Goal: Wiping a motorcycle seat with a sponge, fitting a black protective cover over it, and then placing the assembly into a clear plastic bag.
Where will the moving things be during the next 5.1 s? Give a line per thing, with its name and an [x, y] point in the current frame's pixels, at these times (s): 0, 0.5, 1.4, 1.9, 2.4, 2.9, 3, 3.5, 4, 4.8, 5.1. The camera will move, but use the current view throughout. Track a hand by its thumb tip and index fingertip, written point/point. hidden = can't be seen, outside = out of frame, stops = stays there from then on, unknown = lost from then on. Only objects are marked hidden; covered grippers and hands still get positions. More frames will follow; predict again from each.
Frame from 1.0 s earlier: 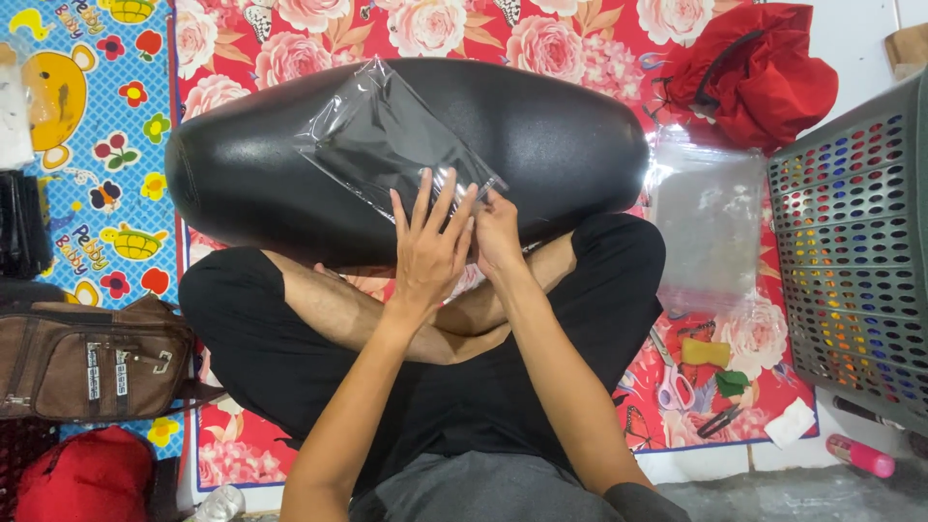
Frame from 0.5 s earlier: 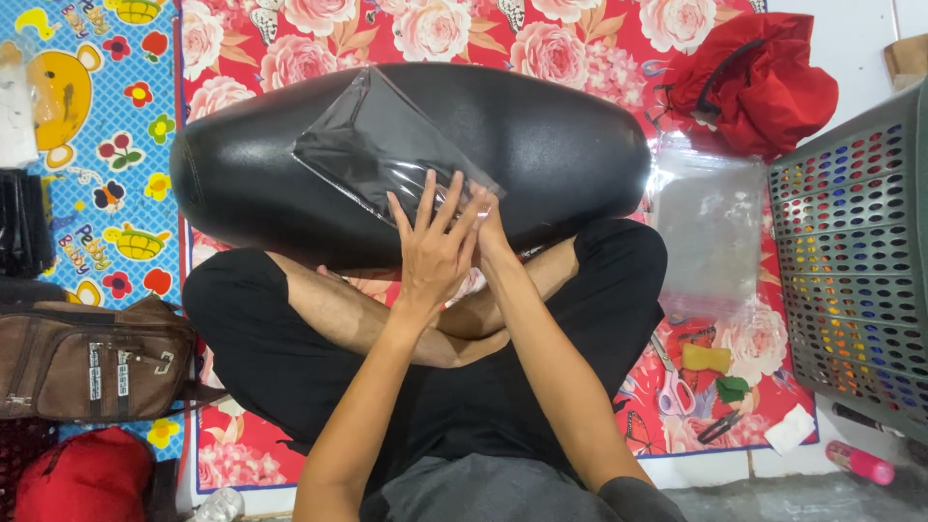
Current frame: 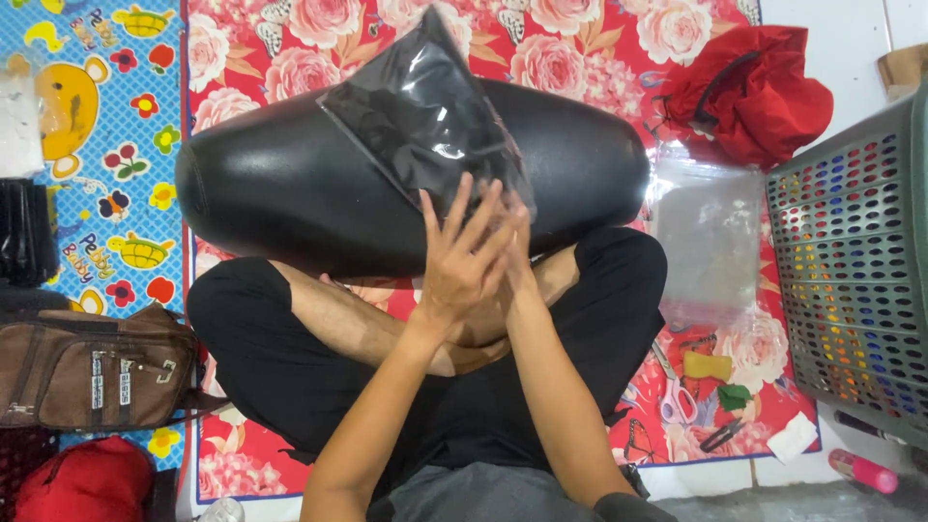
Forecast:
clear plastic bag containing a folded black seat cover: [432, 130] [459, 160] [466, 168] [462, 164] [461, 158] [436, 161] [431, 164] [425, 170] [423, 165] stops
left hand: [512, 241]/[528, 210] [515, 238]/[528, 213] [484, 147]/[471, 105] [533, 198]/[534, 156] [521, 212]/[529, 171] [497, 217]/[500, 193] [485, 212]/[487, 192] [457, 190]/[453, 156] [457, 198]/[443, 152] [453, 209]/[443, 172] [459, 200]/[439, 168]
right hand: [500, 200]/[486, 175] [500, 212]/[496, 193] [517, 203]/[505, 203] [514, 195]/[505, 203] [511, 201]/[505, 198] [487, 211]/[482, 206] [476, 212]/[474, 205] [525, 247]/[530, 245] [436, 205]/[443, 154] [390, 164]/[369, 129] [393, 164]/[370, 133]

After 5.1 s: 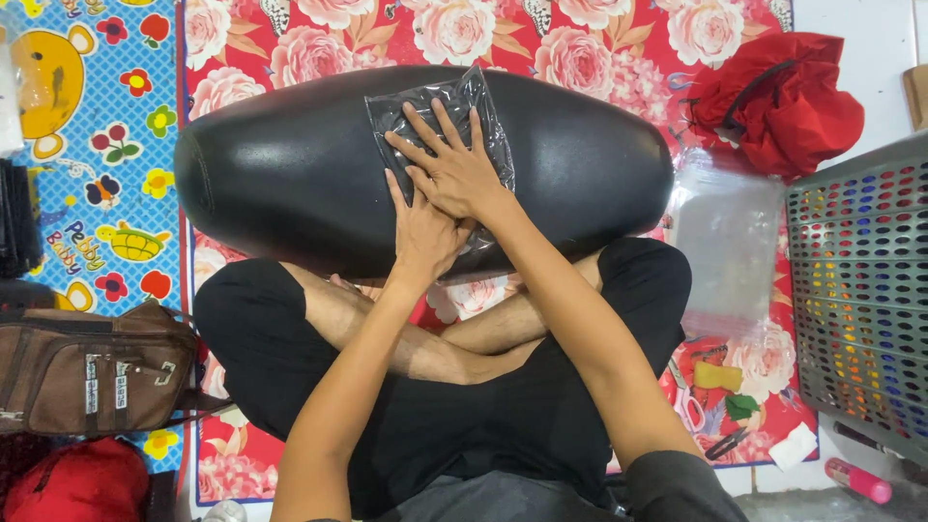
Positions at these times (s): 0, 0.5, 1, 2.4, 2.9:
clear plastic bag containing a folded black seat cover: [441, 168] [445, 173] [448, 180] stops
left hand: [478, 212]/[459, 176] [479, 215]/[463, 179] [479, 213]/[462, 169] [449, 212]/[404, 179] [450, 223]/[430, 223]
right hand: [412, 170]/[389, 137] [404, 159]/[399, 113] [425, 154]/[433, 104] [502, 212]/[532, 195] [512, 213]/[525, 213]

